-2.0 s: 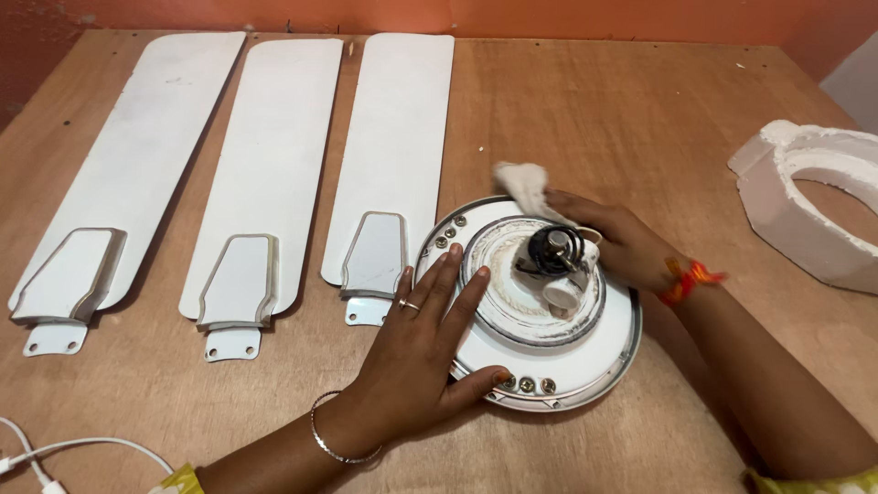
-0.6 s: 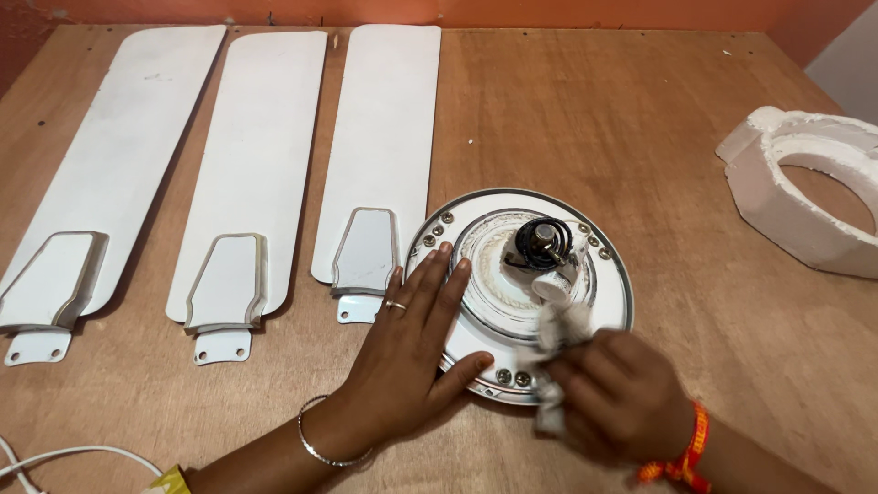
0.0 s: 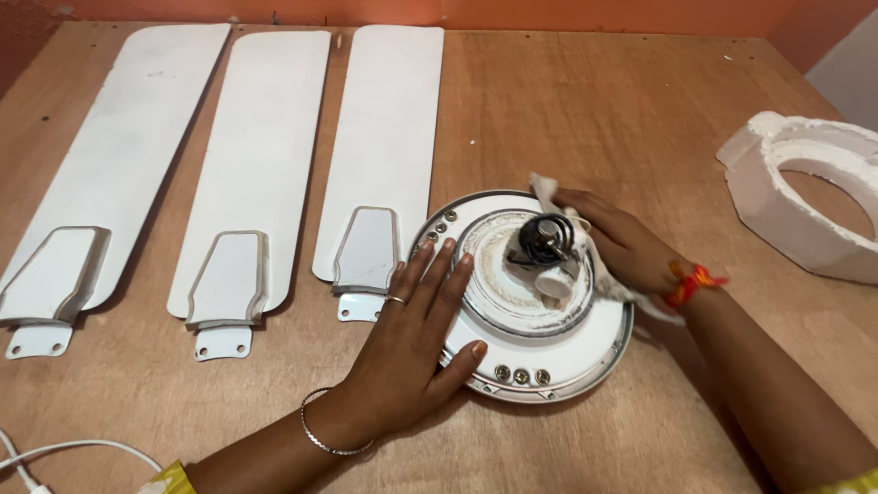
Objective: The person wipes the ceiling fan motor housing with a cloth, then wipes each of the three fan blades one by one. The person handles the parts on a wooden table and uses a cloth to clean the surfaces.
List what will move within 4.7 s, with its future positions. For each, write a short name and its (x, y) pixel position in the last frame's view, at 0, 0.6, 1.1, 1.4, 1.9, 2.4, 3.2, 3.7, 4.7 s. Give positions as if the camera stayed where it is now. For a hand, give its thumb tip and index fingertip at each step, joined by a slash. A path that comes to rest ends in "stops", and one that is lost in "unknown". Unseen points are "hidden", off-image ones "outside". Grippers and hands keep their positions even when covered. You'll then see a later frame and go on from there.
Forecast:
round white fan motor housing: (520, 296) (521, 297) (524, 298) (523, 299) (522, 300) (522, 297) (520, 311) (543, 350) (536, 284)
off-white cleaning cloth: (583, 247) (607, 289) (509, 395) (458, 281) (482, 375) (617, 294) (609, 285) (660, 290) (694, 247)
left hand: (479, 348)/(463, 259) (485, 354)/(468, 266) (453, 352)/(451, 248) (429, 344)/(443, 244) (414, 306)/(427, 241) (503, 407)/(479, 276) (486, 390)/(503, 307) (502, 432)/(502, 333) (462, 385)/(472, 252)
right hand: (569, 223)/(547, 195) (613, 269)/(601, 239) (518, 419)/(519, 361) (442, 376)/(430, 321) (493, 428)/(479, 386) (625, 268)/(604, 235) (606, 239)/(577, 259) (614, 294)/(588, 297) (676, 253)/(757, 231)

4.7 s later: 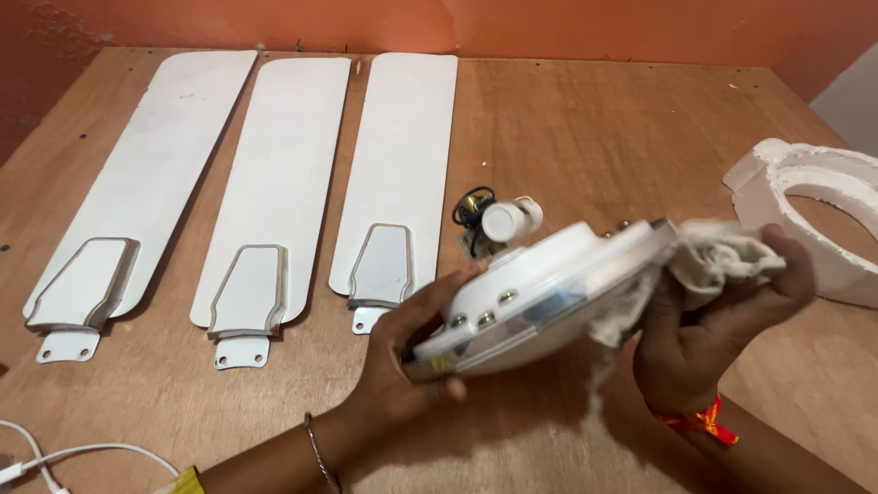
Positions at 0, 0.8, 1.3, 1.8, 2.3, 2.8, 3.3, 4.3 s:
round white fan motor housing: (538, 299) (496, 279) (512, 260) (519, 296) (514, 283) (508, 269) (496, 242) (503, 254)
off-white cleaning cloth: (693, 268) (556, 265) (538, 322) (576, 330) (628, 247) (499, 314) (585, 250) (593, 246)
left hand: (465, 395)/(477, 268) (422, 336)/(463, 253) (416, 322)/(472, 243) (445, 388)/(490, 267) (468, 361)/(478, 247) (475, 353)/(468, 199) (476, 284)/(449, 190) (442, 294)/(462, 212)
right hand: (675, 273)/(754, 253) (510, 303)/(528, 256) (510, 308)/(529, 249) (549, 345)/(570, 284) (606, 260)/(606, 203) (481, 328)/(521, 262) (483, 220)/(509, 169) (515, 256)/(517, 228)

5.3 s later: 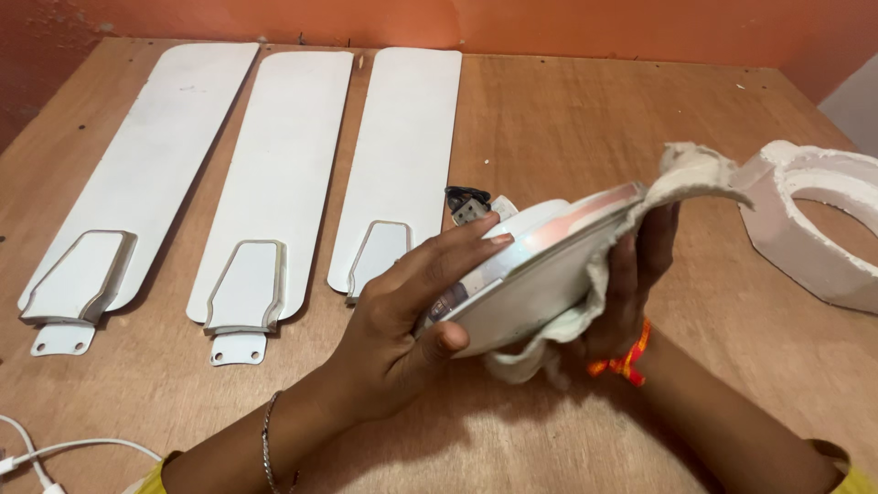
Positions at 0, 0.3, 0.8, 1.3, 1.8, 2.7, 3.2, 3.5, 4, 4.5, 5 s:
round white fan motor housing: (528, 274) (529, 281) (535, 354) (535, 358) (538, 363) (539, 363) (536, 364) (535, 361) (529, 365) stops
off-white cleaning cloth: (610, 254) (583, 261) (610, 393) (596, 415) (629, 334) (532, 443) (371, 216) (440, 281) (404, 326) (369, 371) (335, 414)
left hand: (458, 330)/(504, 241) (488, 390)/(527, 295) (543, 475)/(587, 449) (524, 482)/(573, 467) (530, 487)/(569, 466) (467, 397)/(473, 378) (397, 276)/(396, 266) (425, 368)/(439, 351) (441, 472)/(455, 440) (434, 456)/(411, 442) (413, 441)/(390, 413)
right hand: (526, 276)/(554, 265) (498, 304)/(520, 326) (613, 425)/(614, 398) (603, 448)/(601, 441) (610, 317)/(589, 272) (643, 464)/(626, 406) (584, 423)/(584, 392) (585, 421)/(585, 390) (587, 415)/(584, 391) (584, 423)/(580, 393) (591, 411)/(586, 389)

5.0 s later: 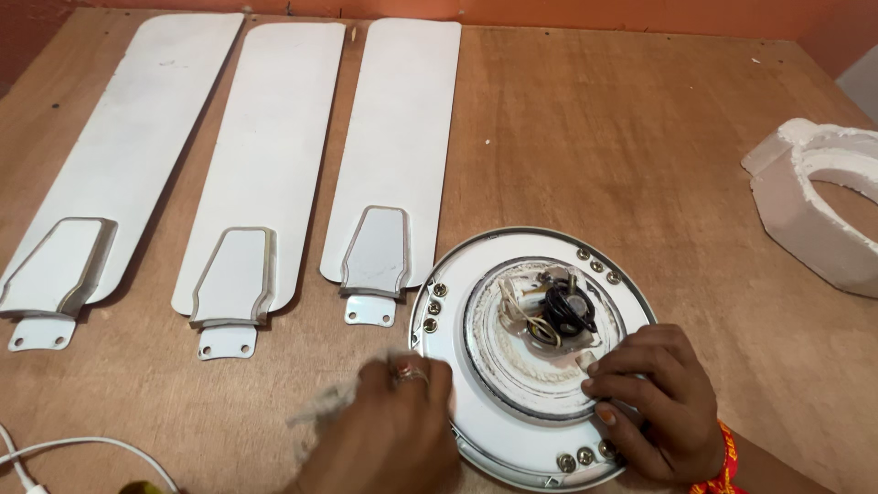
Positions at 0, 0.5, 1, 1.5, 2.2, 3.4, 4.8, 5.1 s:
off-white cleaning cloth: (333, 405) (352, 361) (370, 317) (492, 468) hidden (421, 251) hidden hidden
left hand: (414, 432)/(391, 403) (472, 472)/(453, 460) (404, 349)/(401, 337) (493, 476)/(476, 454) (411, 314)/(412, 306) (422, 314)/(430, 296) (426, 306)/(427, 295) (434, 427)/(424, 418)
right hand: (599, 403)/(595, 381) (592, 415)/(589, 385) (597, 407)/(593, 383) (587, 414)/(588, 386) (602, 403)/(602, 375) (540, 476)/(525, 457) (589, 474)/(613, 416) (607, 420)/(622, 387)

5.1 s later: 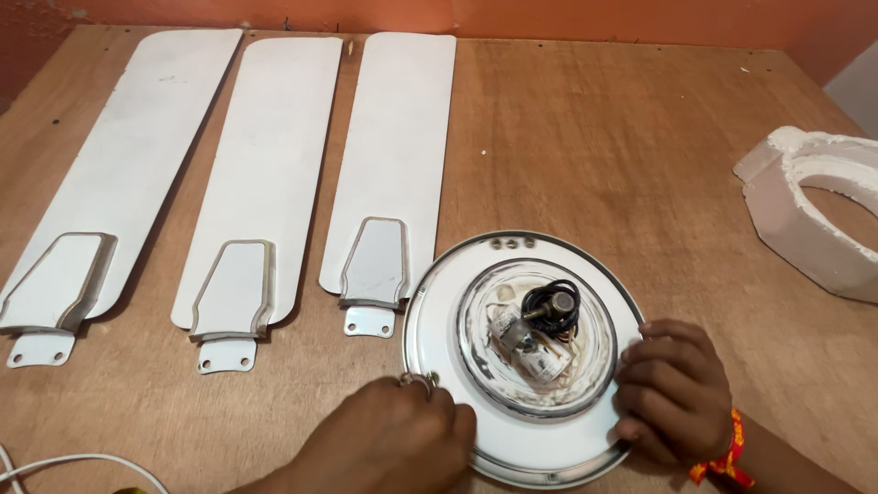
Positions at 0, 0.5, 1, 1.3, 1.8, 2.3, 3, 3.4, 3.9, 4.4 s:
off-white cleaning cloth: hidden (406, 261) hidden hidden hidden (416, 291) (422, 335) (423, 303) (423, 265) hidden
left hand: (433, 438)/(422, 430) (409, 309)/(421, 291) (412, 414)/(426, 398) (509, 485)/(487, 481) (416, 389)/(418, 362) (411, 307)/(429, 287) (412, 341)/(422, 327) (402, 318)/(422, 280) (425, 278)/(430, 260) (415, 424)/(411, 402)
right hand: (604, 430)/(619, 397) (557, 487)/(571, 448) (566, 474)/(583, 442) (570, 469)/(583, 440) (590, 468)/(599, 436) (587, 470)/(600, 440) (593, 464)/(600, 433) (611, 470)/(589, 440) (614, 464)/(598, 434) (611, 460)/(588, 422)

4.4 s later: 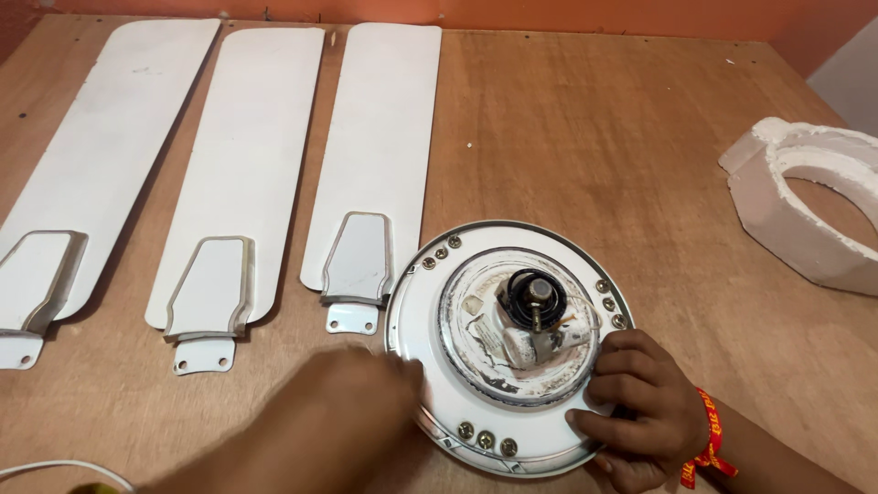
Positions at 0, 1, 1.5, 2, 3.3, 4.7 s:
off-white cleaning cloth: hidden hidden hidden hidden (439, 452) (400, 246)
left hand: (402, 421)/(397, 399) (386, 376)/(381, 349) (385, 380)/(388, 366) (373, 302)/(387, 277) (486, 455)/(491, 446) (385, 260)/(404, 249)
right hand: (597, 451)/(574, 414) (586, 476)/(591, 393) (566, 485)/(585, 411) (568, 436)/(556, 409) (553, 429)/(534, 422) (605, 412)/(606, 390)

